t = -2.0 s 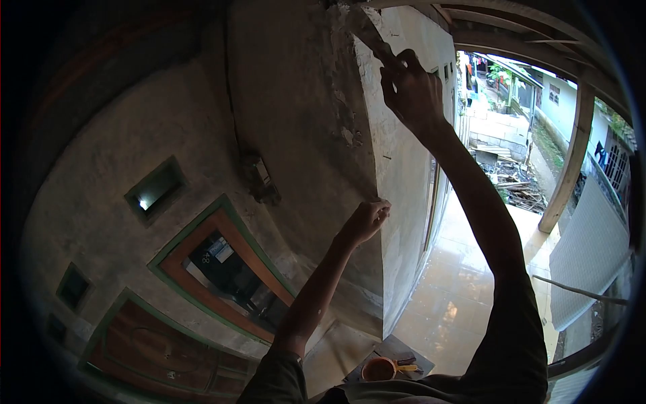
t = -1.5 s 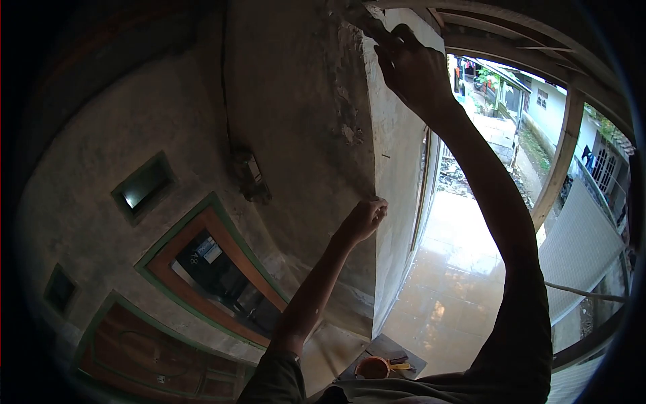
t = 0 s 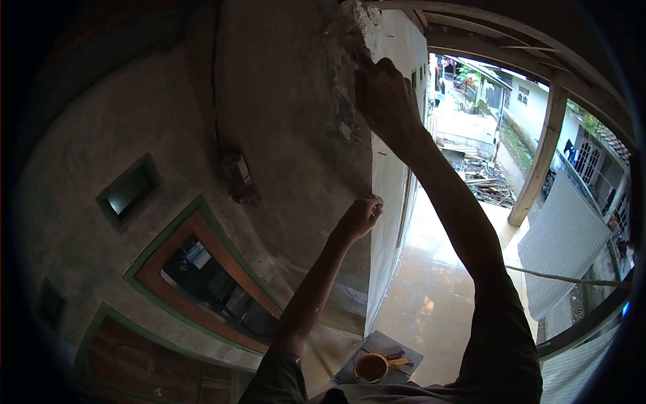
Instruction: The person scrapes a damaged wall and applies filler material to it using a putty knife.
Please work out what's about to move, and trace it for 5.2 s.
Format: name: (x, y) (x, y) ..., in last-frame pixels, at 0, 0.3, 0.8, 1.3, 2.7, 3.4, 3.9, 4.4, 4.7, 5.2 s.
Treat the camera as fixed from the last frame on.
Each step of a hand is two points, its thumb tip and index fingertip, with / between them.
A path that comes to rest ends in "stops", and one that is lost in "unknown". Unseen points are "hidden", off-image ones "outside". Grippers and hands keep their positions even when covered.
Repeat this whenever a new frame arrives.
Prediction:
metal putty knife: (360, 56) (366, 71) (390, 39) (384, 45) (401, 62) (388, 67) (403, 46) (412, 76) (391, 83) (383, 86)
left hand: (380, 207)/(382, 203) (379, 208)/(381, 206) (380, 207)/(382, 205) (377, 191)/(343, 175) stops
right hand: (363, 80)/(358, 49) (373, 93)/(368, 62) (398, 73)/(396, 48) (402, 79)/(398, 59) (409, 80)/(406, 76) (402, 96)/(401, 77) (410, 65)/(409, 45) (420, 109)/(421, 83) (399, 119)/(399, 93) (387, 124)/(391, 98)

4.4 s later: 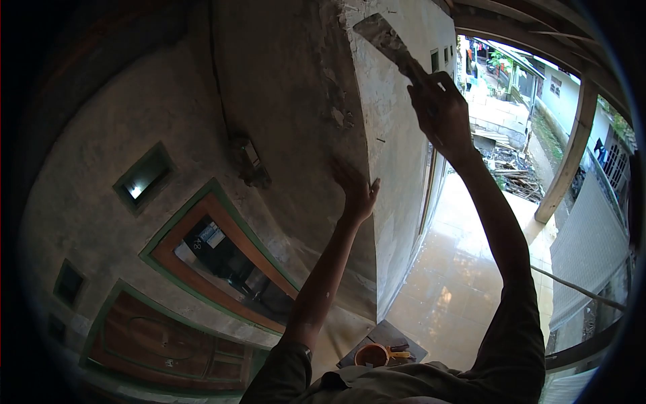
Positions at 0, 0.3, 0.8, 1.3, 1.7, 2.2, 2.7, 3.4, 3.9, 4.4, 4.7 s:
metal putty knife: (398, 53) (374, 63) (368, 66) (367, 51) (367, 25) (376, 25) (387, 22) (374, 19) (375, 22) (379, 39) (382, 77)
right hand: (411, 91)/(408, 60) (387, 103)/(384, 73) (376, 108)/(376, 79) (375, 91)/(371, 60) (380, 62)/(383, 36) (417, 58)/(395, 43) (417, 47)/(401, 53) (385, 40)/(378, 44) (387, 41)/(387, 53) (389, 67)/(390, 75) (394, 96)/(394, 95)

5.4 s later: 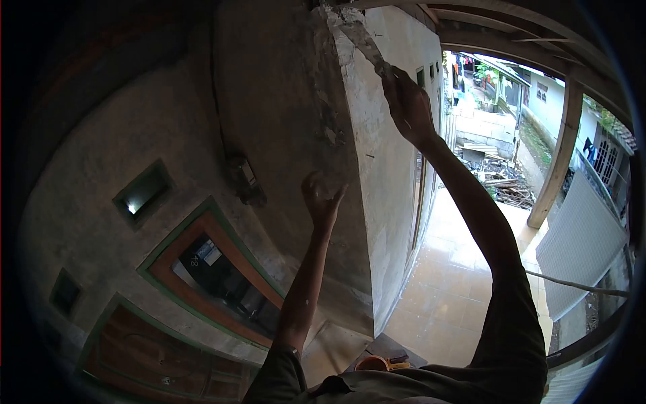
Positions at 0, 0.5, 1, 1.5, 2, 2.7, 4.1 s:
metal putty knife: (372, 54) (360, 64) (350, 52) (345, 20) (337, 23) (325, 100) (313, 73)
left hand: (350, 195)/(317, 172) (368, 199)/(317, 165) (368, 200)/(316, 166) (368, 200)/(314, 166) (370, 199)/(314, 166) (333, 132)/(349, 132) (308, 97)/(304, 106)
right hand: (387, 81)/(386, 72) (374, 86)/(378, 65) (374, 67)/(363, 46) (370, 29)/(354, 12) (363, 37)/(344, 21) (345, 142)/(346, 119) (372, 169)/(375, 154)

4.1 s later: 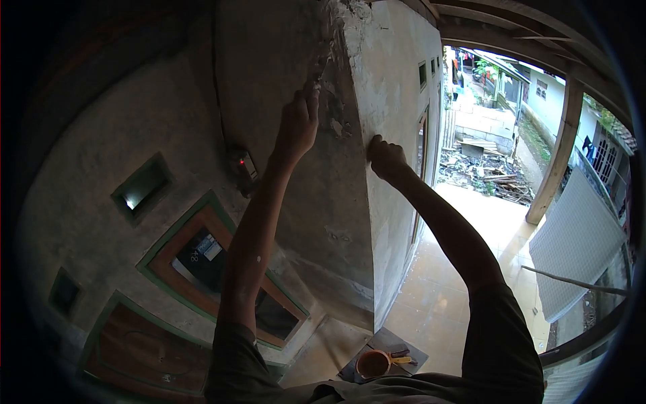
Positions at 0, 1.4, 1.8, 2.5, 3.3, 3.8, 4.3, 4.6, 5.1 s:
metal putty knife: (321, 64) (311, 64) (309, 90) (335, 60) (315, 19) (318, 52) (315, 66) (332, 92) (318, 70)
left hand: (315, 87)/(310, 96) (307, 88)/(304, 101) (304, 114)/(295, 122) (334, 73)/(324, 92) (320, 35)/(313, 57) (320, 73)/(315, 86) (314, 90)/(314, 103) (330, 111)/(323, 116) (320, 101)/(317, 104)

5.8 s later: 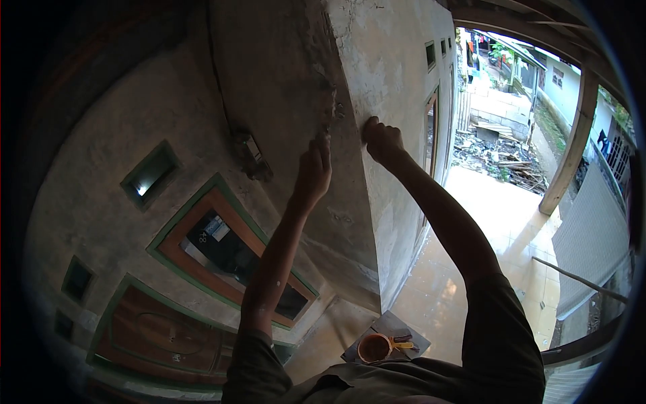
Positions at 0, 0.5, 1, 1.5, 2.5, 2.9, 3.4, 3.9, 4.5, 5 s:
metal putty knife: (328, 118) (320, 130) (329, 130) (321, 141) (325, 119) (319, 152) (334, 168) (349, 182) (354, 128) (351, 112)
left hand: (329, 145)/(325, 146) (326, 153)/(326, 157) (337, 156)/(337, 156) (331, 163)/(326, 164) (326, 144)/(329, 152) (326, 171)/(324, 173) (336, 184)/(339, 193) (332, 197)/(359, 209) (363, 200)/(344, 182) (378, 187)/(336, 158)
right hand: (374, 140)/(376, 128) (373, 140)/(376, 129) (373, 139)/(377, 129) (374, 139)/(377, 129) (373, 138)/(377, 128) (372, 138)/(377, 128) (372, 138)/(376, 129) (359, 198)/(350, 206) (379, 150)/(377, 126) (380, 127)/(375, 108)

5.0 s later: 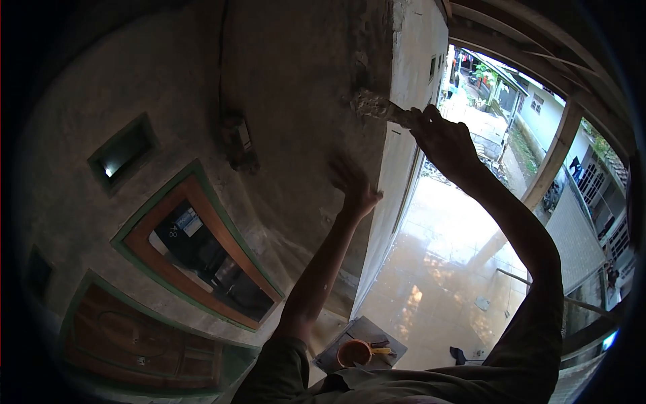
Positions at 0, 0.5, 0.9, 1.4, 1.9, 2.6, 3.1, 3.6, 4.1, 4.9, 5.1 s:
metal putty knife: (390, 111) (405, 114) (380, 113) (378, 103) (397, 100) (384, 85) (346, 128) (347, 152) (362, 163) (450, 30) (436, 11)
left hand: (383, 193)/(345, 157) (383, 193)/(343, 156) (383, 194)/(343, 157) (384, 195)/(344, 158) (382, 194)/(343, 158) (382, 194)/(342, 157) (366, 203)/(353, 165) (331, 171)/(330, 162) (331, 187)/(321, 159) (378, 164)/(330, 139) unknown
right hand: (417, 133)/(416, 112) (429, 134)/(426, 112) (407, 133)/(399, 107) (404, 124)/(398, 98) (418, 124)/(418, 102) (409, 106)/(411, 96) (343, 157)/(339, 142) (336, 174)/(334, 162) (353, 180)/(348, 180) (456, 66)/(461, 51) (439, 42)/(445, 27)

